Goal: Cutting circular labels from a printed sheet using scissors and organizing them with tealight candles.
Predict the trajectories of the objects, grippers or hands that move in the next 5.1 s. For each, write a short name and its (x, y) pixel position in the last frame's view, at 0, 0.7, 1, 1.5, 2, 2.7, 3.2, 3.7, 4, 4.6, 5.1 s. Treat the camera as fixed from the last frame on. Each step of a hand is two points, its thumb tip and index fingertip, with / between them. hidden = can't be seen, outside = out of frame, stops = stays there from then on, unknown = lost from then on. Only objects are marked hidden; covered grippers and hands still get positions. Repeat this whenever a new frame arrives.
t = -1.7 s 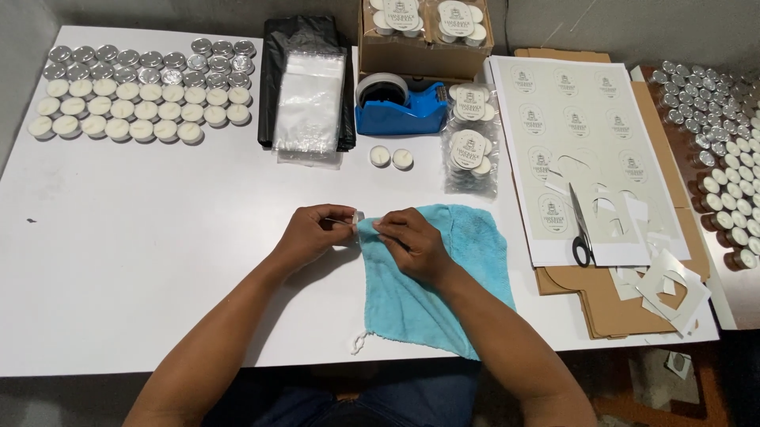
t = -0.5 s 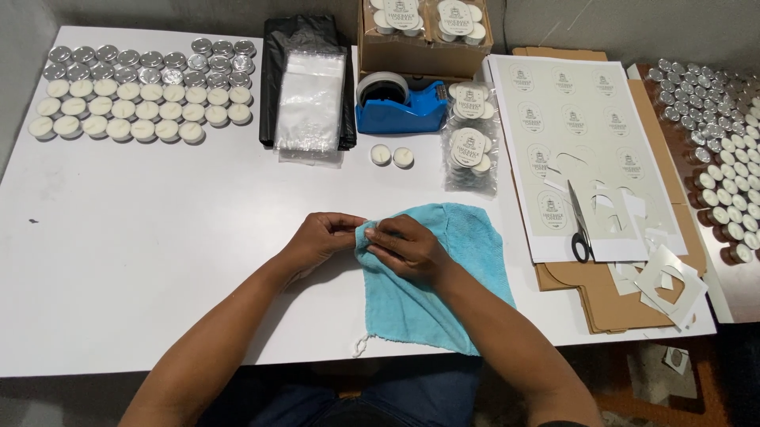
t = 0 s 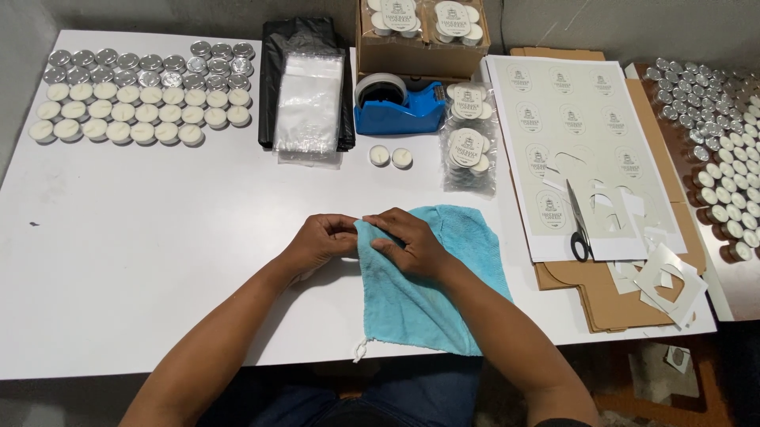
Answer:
light blue cloth: (432, 282) (432, 281) (433, 281) (440, 288) (460, 285) (463, 281) (459, 282) (460, 277) (458, 270) (459, 272) (460, 283)
white tealight candle: hidden (362, 225) (361, 223) (360, 219) (372, 196) (404, 177) stops
white tealight candle: (191, 135) (191, 135) (191, 135) (191, 135) (191, 135) (191, 135) (191, 135) (191, 135) (188, 132) (189, 134) (209, 153)
left hand: (364, 247)/(365, 228) (365, 247)/(361, 224) (363, 245)/(361, 224) (361, 235)/(357, 213) (371, 209)/(366, 187) (409, 188)/(397, 159) (355, 204)/(344, 179) (236, 159)/(217, 143) (200, 137)/(169, 118) (199, 139)/(176, 122) (217, 156)/(196, 144)
right hand: (373, 237)/(365, 215) (373, 236)/(368, 224) (370, 237)/(366, 217) (383, 249)/(380, 239) (411, 244)/(411, 236) (424, 236)/(420, 228) (422, 236)/(416, 226) stops

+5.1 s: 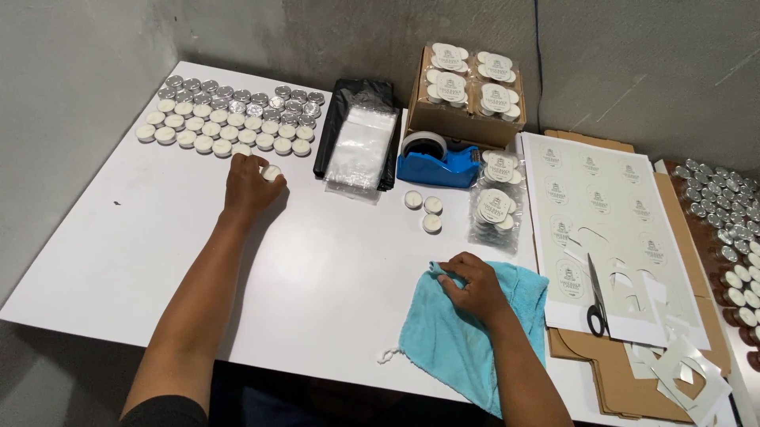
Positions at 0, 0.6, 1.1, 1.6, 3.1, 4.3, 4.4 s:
light blue cloth: (473, 332) (468, 328) (465, 321) (454, 316) stops
white tealight candle: (271, 173) (364, 231) (390, 247) (391, 259) (394, 255) (404, 248) (402, 250)
left hand: (276, 177)/(262, 165) (363, 241)/(357, 222) (389, 257)/(388, 239) (385, 268)/(389, 251) (390, 271)/(393, 246) (403, 264)/(397, 242) (401, 265)/(396, 245)
right hand: (440, 275)/(438, 267) (429, 270)/(423, 261) (424, 259)/(421, 251) (400, 266)/(397, 262) (399, 270)/(398, 253) (412, 258)/(408, 249) (410, 261)/(407, 250)

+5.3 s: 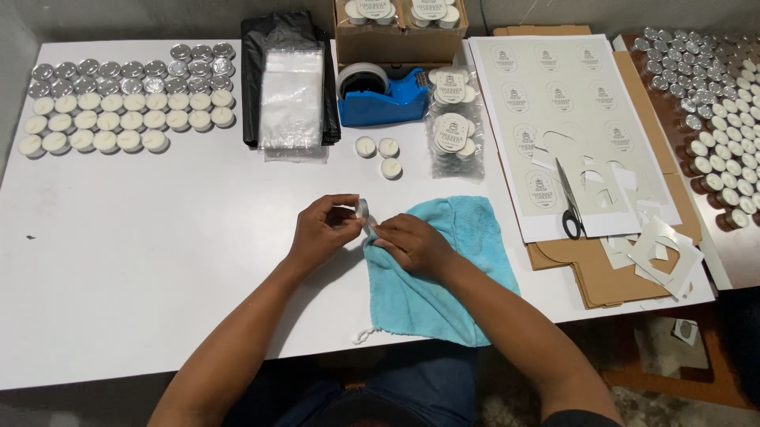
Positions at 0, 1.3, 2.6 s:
light blue cloth: (439, 273) (455, 265) (456, 265)
white tealight candle: (362, 211) (372, 169) (372, 169)
clear plastic bag: (293, 104) (296, 107) (299, 179)
left hand: (363, 222)/(355, 200) (318, 167)/(318, 160) (273, 216)/(283, 211)
right hand: (374, 241)/(371, 231) (416, 221)/(416, 218) (418, 221)/(409, 209)

